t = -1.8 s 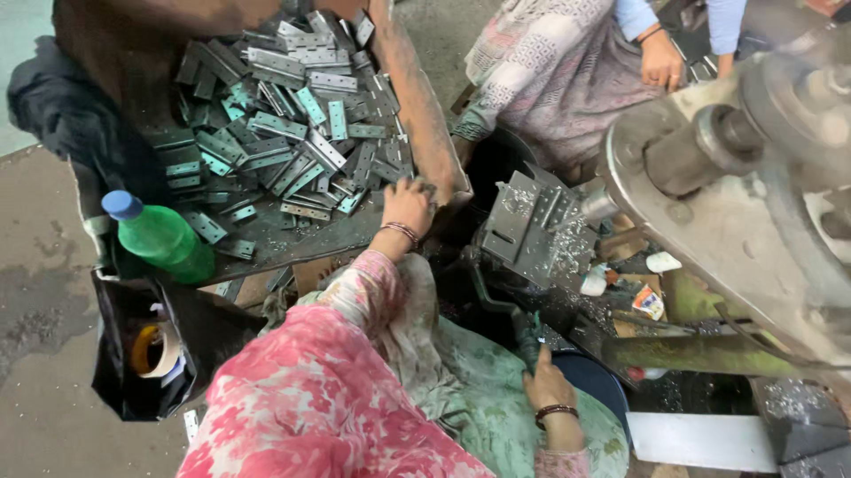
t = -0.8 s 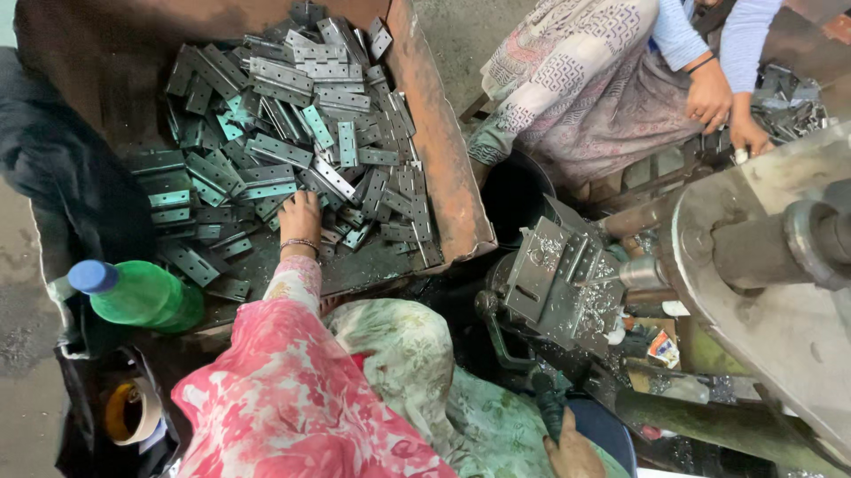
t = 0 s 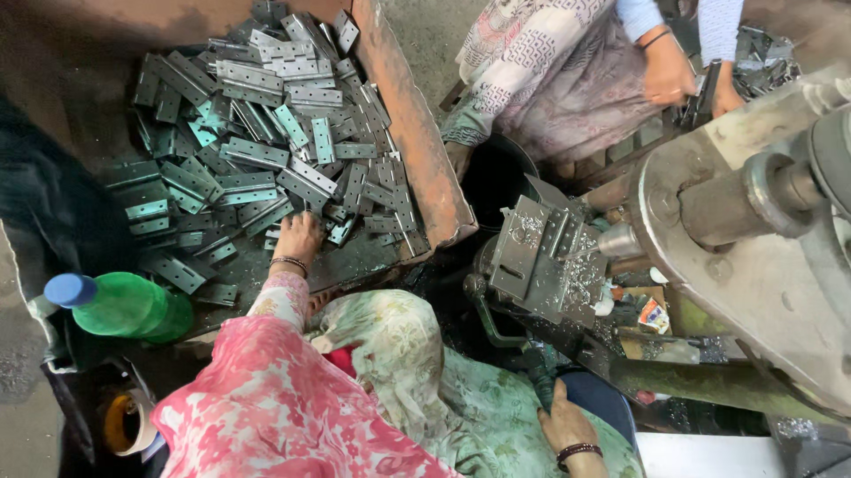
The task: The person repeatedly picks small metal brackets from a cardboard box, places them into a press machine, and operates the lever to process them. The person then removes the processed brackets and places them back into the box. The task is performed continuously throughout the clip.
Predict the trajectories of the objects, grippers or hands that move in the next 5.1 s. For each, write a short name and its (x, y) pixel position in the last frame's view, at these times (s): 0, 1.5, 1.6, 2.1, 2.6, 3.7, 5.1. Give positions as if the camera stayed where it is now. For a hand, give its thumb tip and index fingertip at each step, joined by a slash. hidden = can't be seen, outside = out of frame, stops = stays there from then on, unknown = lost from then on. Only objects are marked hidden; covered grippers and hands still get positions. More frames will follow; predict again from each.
machine lever handle: (543, 372) (508, 357) (506, 357) (503, 366) (495, 367) (515, 358) (503, 369)
metal hinge bracket: (282, 240) (515, 254) (518, 252) (524, 250) (527, 244) (534, 237) (541, 225)
left hand: (316, 232)/(317, 214) (504, 289)/(518, 276) (504, 286)/(518, 274) (505, 287)/(525, 270) (511, 287)/(525, 272) (523, 257)/(516, 245) (531, 243)/(529, 233)
right hand: (542, 410)/(563, 378) (504, 391)/(521, 360) (502, 394)/(519, 362) (495, 394)/(514, 367) (500, 389)/(514, 364) (504, 392)/(518, 367) (497, 392)/(518, 368)

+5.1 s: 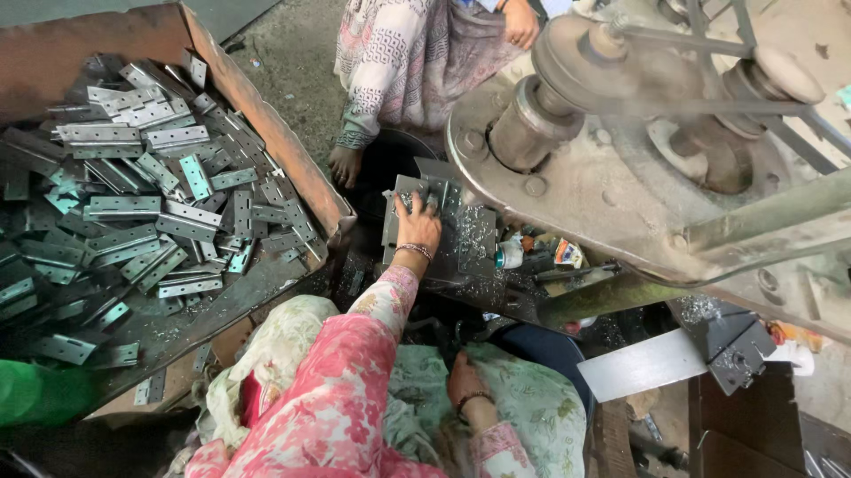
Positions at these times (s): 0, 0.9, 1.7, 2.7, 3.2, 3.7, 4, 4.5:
machine lever handle: (452, 348) (454, 328) hidden (442, 351) (445, 352) (455, 336) (444, 349) (446, 352)
metal hinge bracket: (441, 202) (436, 256) (468, 247) (433, 236) (439, 221) (438, 214) (437, 210) (443, 199)
left hand: (436, 221)/(434, 212) (424, 284)/(425, 265) (433, 252)/(435, 236) (430, 265)/(423, 253) (432, 251)/(428, 241) (433, 237)/(427, 229) (433, 238)/(428, 230) (438, 228)/(433, 219)
right hand: (451, 371)/(467, 342) (461, 357)/(469, 326) (475, 259)/(482, 255) (436, 367)/(451, 351) (445, 360)/(460, 344) (442, 370)/(458, 349) (439, 367)/(459, 342) (440, 368)/(458, 342)

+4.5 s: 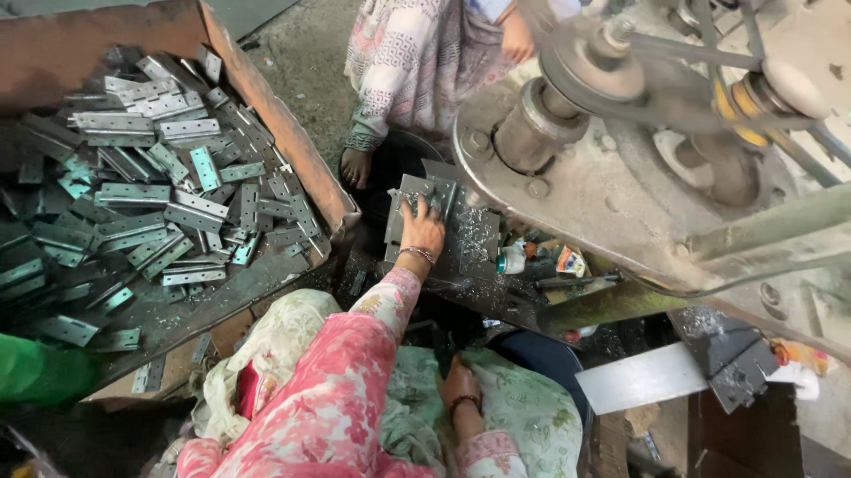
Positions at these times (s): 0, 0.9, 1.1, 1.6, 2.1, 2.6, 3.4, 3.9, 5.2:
machine lever handle: (445, 356) (481, 326) (488, 329) (483, 329) (456, 330) (451, 330) (456, 339) (444, 355) (444, 357)
metal hinge bracket: (66, 329) (66, 329) (66, 323) (172, 247) (415, 243) (440, 257) (440, 243) (439, 239) (444, 213)
left hand: (442, 231)/(438, 222) (184, 272)/(176, 267) (129, 300)/(118, 294) (210, 246)/(214, 227) (396, 231)/(385, 212) (436, 285)/(428, 265) (439, 274)/(432, 265) (436, 271)/(427, 262) (438, 236)/(434, 230)
right hand: (439, 371)/(458, 346) (482, 354)/(498, 325) (489, 359)/(505, 328) (480, 361)/(499, 333) (450, 361)/(465, 340) (447, 362)/(461, 339) (443, 371)/(460, 350) (439, 365)/(457, 344) (440, 367)/(459, 351)

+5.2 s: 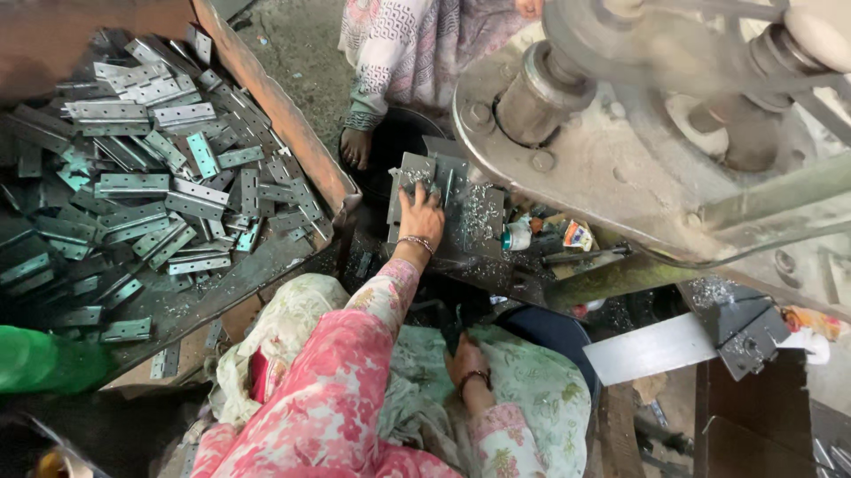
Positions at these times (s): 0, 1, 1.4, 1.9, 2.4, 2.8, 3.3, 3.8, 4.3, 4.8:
machine lever handle: (452, 335) (460, 315) (459, 311) (459, 315) (459, 320) (459, 323) (464, 320) (456, 331) stops
metal hinge bracket: (447, 190) (447, 205) (443, 246) (458, 259) (442, 229) (444, 217) (445, 215) (442, 213) (446, 201) (446, 200)
left hand: (442, 214)/(437, 208) (439, 231)/(439, 212) (425, 271)/(430, 251) (429, 243)/(430, 230) (432, 252)/(431, 227) (443, 247)/(435, 237) (443, 252)/(437, 244) (438, 243)/(433, 235) (440, 230)/(435, 223) (439, 237)/(434, 232)
right hand: (448, 344)/(467, 328) (453, 341)/(469, 319) (450, 335)/(467, 316) (478, 262)/(488, 251) (452, 272)/(451, 247) (454, 354)/(471, 313) (452, 346)/(469, 327) (446, 348)/(467, 321) (449, 345)/(467, 326) (450, 339)/(467, 320)

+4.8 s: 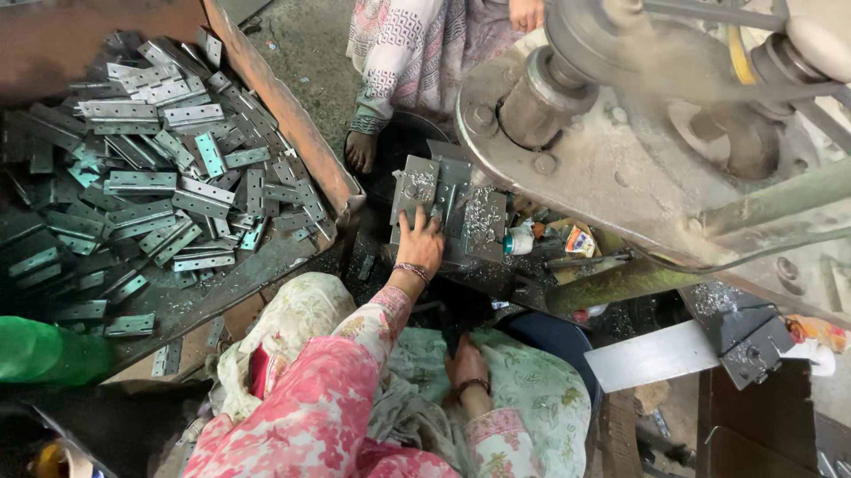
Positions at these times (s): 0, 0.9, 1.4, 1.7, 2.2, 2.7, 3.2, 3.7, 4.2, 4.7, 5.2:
machine lever handle: (452, 339) (453, 339) (453, 337) (464, 330) (492, 310) (504, 313) (501, 317) (485, 319) (467, 316) (463, 322) (456, 334)
metal hinge bracket: (449, 204) (450, 192) (453, 184) stops
metal hinge bracket: (130, 325) (130, 325) (130, 325) (130, 325) (130, 325) (139, 309) (156, 299) (243, 237) (446, 235) (445, 229) (446, 215)
left hand: (442, 242)/(437, 236) (448, 221)/(441, 216) (449, 212)/(443, 207) (444, 228)/(442, 221) (205, 270)/(204, 263) (203, 304)/(217, 274) (218, 295)/(225, 273) (254, 266)/(272, 228) (437, 274)/(445, 258) (443, 256)/(430, 247) (437, 250)/(430, 243)
right hand: (451, 343)/(468, 324) (448, 346)/(466, 334) (443, 348)/(463, 331) (455, 346)/(474, 323) (491, 333)/(507, 310) (502, 341)/(518, 314) (499, 344)/(517, 320) (483, 345)/(501, 319) (458, 345)/(473, 322) (449, 353)/(466, 330) (445, 354)/(465, 326)

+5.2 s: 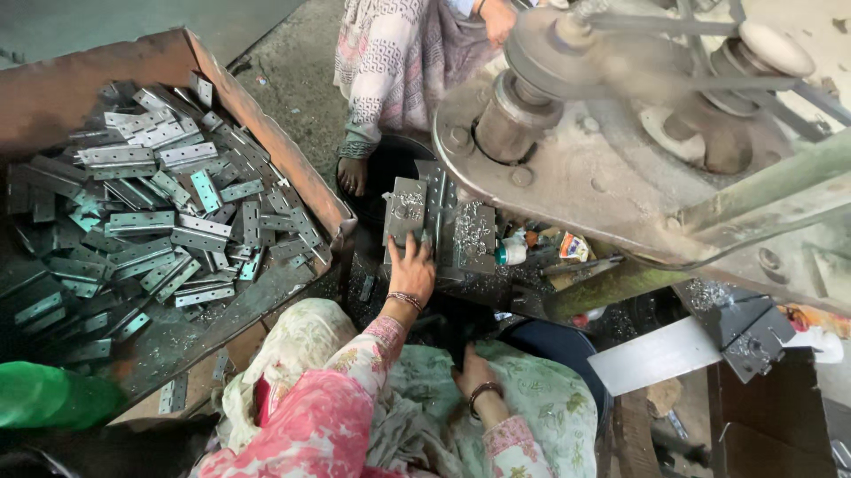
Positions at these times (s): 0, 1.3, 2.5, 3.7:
machine lever handle: (459, 348) (457, 348) (464, 325) (463, 321)
metal hinge bracket: (437, 231) (437, 211) (437, 267) (436, 245)
left hand: (432, 266)/(426, 259) (435, 234)/(431, 227) (423, 296)/(426, 276) (441, 273)/(433, 257)
right hand: (449, 369)/(467, 339) (452, 367)/(467, 343) (455, 351)/(471, 332) (453, 327)/(463, 300)

